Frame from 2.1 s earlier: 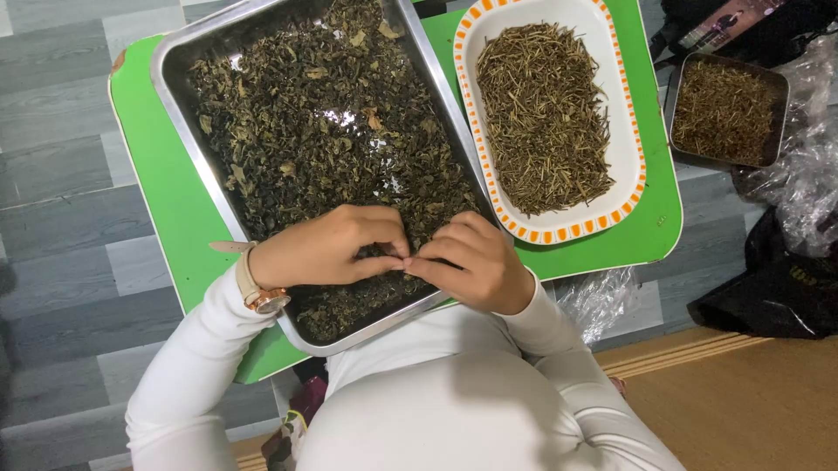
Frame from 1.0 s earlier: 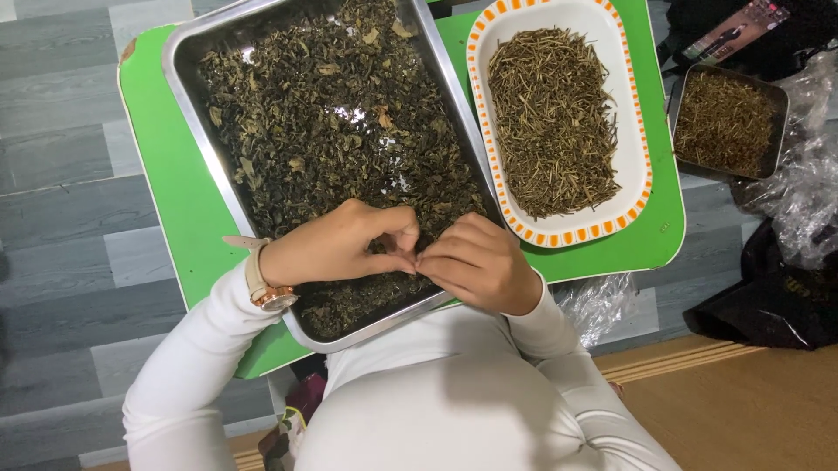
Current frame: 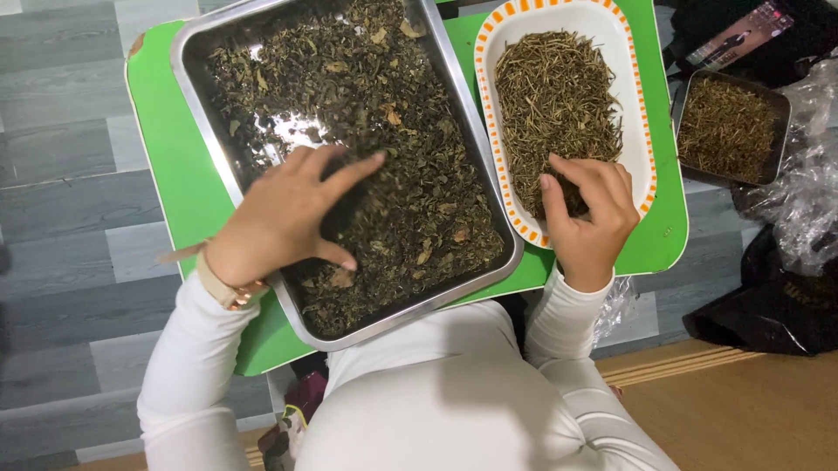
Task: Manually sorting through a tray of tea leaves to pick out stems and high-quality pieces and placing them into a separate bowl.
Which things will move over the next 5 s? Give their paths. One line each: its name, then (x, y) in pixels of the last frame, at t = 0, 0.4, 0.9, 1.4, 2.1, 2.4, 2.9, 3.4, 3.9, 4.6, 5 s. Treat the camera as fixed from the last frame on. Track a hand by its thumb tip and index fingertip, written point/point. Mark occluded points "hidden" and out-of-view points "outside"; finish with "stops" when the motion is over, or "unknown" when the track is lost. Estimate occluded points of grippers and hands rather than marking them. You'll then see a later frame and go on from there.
pile of dried tea leaves: (356, 160) (358, 161) (355, 161) (355, 160) (350, 156) (348, 157) (349, 153) (348, 149) (349, 146) (344, 143) (341, 141)
left hand: (354, 271)/(383, 158) (374, 214)/(397, 159) (363, 170)/(368, 143) (409, 228)/(403, 198) (419, 245)/(456, 226) (373, 167)/(407, 158) (431, 245)/(443, 239) (423, 244)/(449, 245) (424, 245)/(441, 245) (382, 196)/(394, 195) (354, 158)/(364, 151)
right hand: (547, 170)/(553, 161) (541, 172)/(544, 164) (540, 173)/(543, 167) (539, 170)/(540, 167) (533, 172)/(537, 169) (534, 173)/(535, 169) (532, 176)/(536, 169) (532, 175)/(535, 168) (536, 180)/(538, 181) (534, 178)/(533, 180) (532, 180)/(532, 180)

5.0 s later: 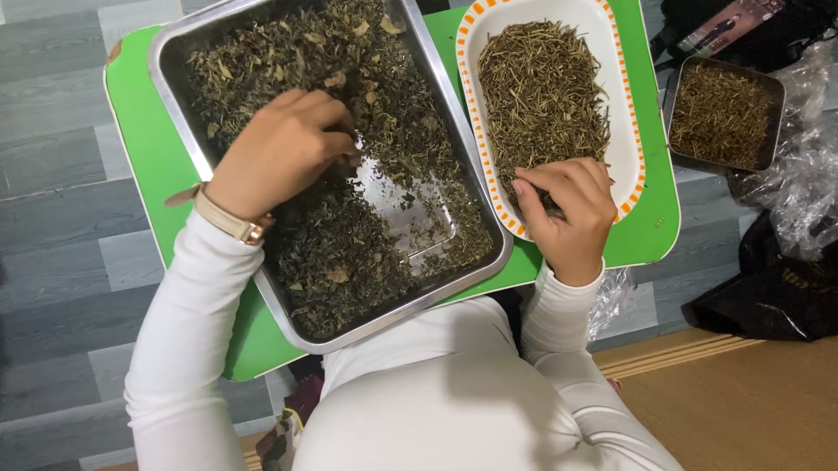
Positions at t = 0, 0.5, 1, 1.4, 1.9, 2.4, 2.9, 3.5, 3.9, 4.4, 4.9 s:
pile of dried tea leaves: (325, 141) (325, 138) (324, 138) (326, 139) (325, 135) (324, 132) (325, 126) (327, 126) (333, 127) (340, 136) (335, 144)
left hand: (340, 159)/(350, 151) (387, 256)/(394, 239) (367, 275)/(386, 279) (331, 155)/(338, 153) (340, 325)/(343, 322) (310, 278)/(337, 266) (314, 137)/(331, 136) (286, 74)/(260, 24) (362, 140)/(345, 58) (392, 234)/(405, 195) (335, 194)/(344, 181)

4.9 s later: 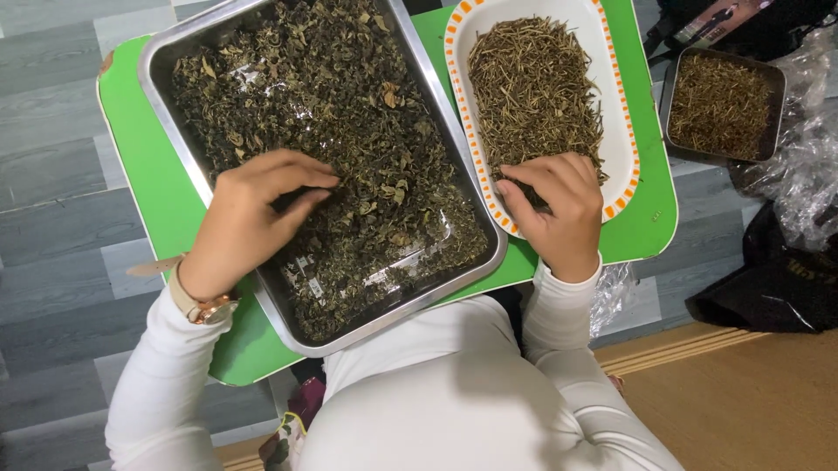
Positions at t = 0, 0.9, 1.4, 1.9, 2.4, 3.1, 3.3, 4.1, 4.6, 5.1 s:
left hand: (327, 196)/(335, 183) (338, 159)/(350, 152) (363, 216)/(337, 150) (368, 256)/(368, 240) (338, 188)/(348, 180) (372, 283)/(395, 244) stops
right hand: (501, 178)/(503, 171) (502, 176)/(505, 171) (501, 176)/(503, 171) (503, 176)/(505, 169) (512, 174)/(514, 171) (411, 246)/(407, 248) (388, 259)/(389, 255) (395, 258)/(401, 265) (404, 253)/(402, 262) (411, 254)/(405, 260)

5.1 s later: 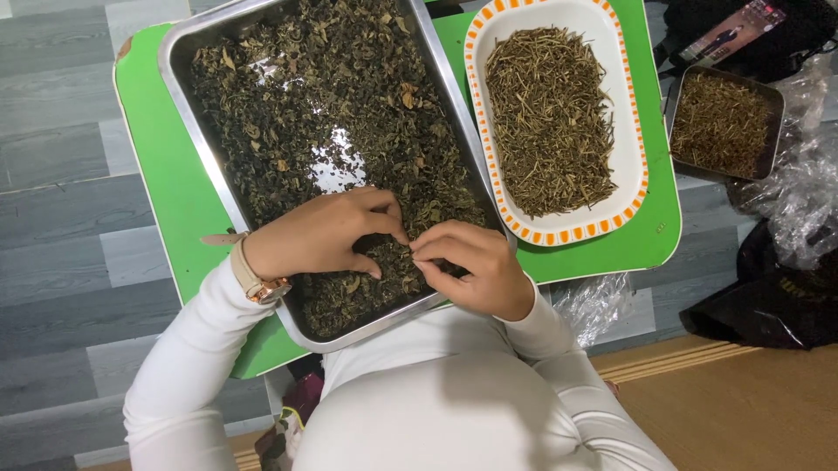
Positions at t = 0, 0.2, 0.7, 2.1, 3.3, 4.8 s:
left hand: (381, 281)/(402, 239) (382, 281)/(401, 240) (381, 280)/(401, 240) (386, 283)/(403, 242) (424, 242)/(398, 250) (416, 268)/(403, 272)
right hand: (419, 255)/(414, 261) (420, 256)/(419, 265) (451, 250)/(458, 252) (452, 254)/(455, 259) (416, 254)/(424, 249) (420, 257)/(431, 260)

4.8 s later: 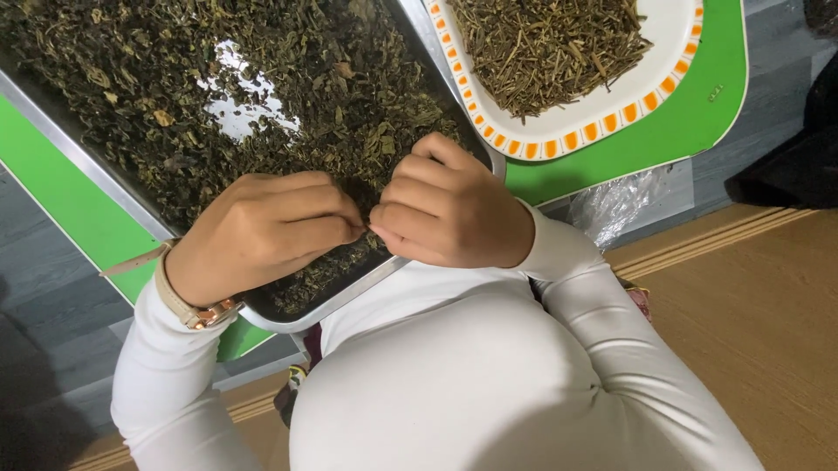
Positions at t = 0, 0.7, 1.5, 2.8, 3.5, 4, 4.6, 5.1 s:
pile of dried tea leaves: (257, 110) (257, 110) (257, 110) (234, 111) (248, 103) (241, 112) (246, 111) (258, 109)
left hand: (359, 229)/(345, 237) (357, 235)/(347, 237) (355, 222)/(353, 225) (250, 110)/(269, 124) (329, 192)/(277, 74) (334, 199)/(349, 176) (264, 123)/(261, 112) (216, 85)/(175, 55)
right hand: (366, 211)/(382, 212) (367, 219)/(385, 225) (389, 217)/(389, 228) (429, 151)/(456, 163) (426, 152)/(452, 160) (434, 150)/(450, 154) (432, 150)/(446, 154) (425, 152)/(452, 160)

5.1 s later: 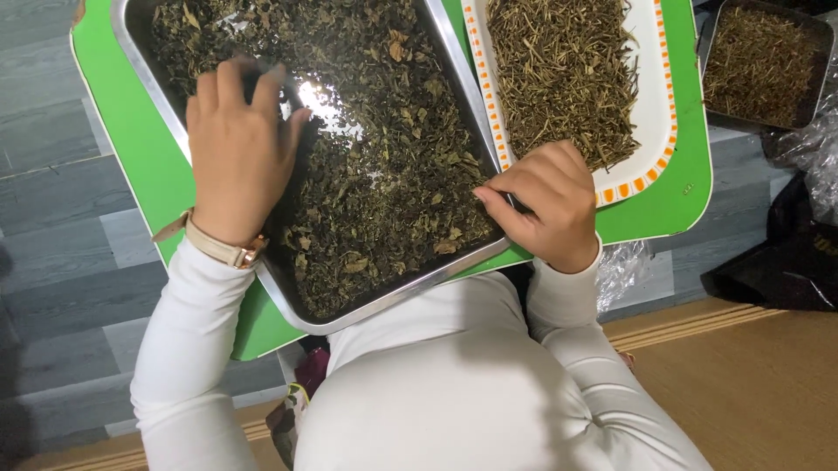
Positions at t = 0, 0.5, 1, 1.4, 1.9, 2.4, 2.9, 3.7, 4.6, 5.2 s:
left hand: (304, 110)/(282, 83) (361, 154)/(372, 165) (378, 194)/(426, 199) (369, 198)/(414, 206) (276, 95)/(265, 97) (294, 92)/(243, 35) (248, 123)/(245, 113) (215, 216)/(197, 173) (234, 255)/(255, 246) (219, 238)/(221, 232)

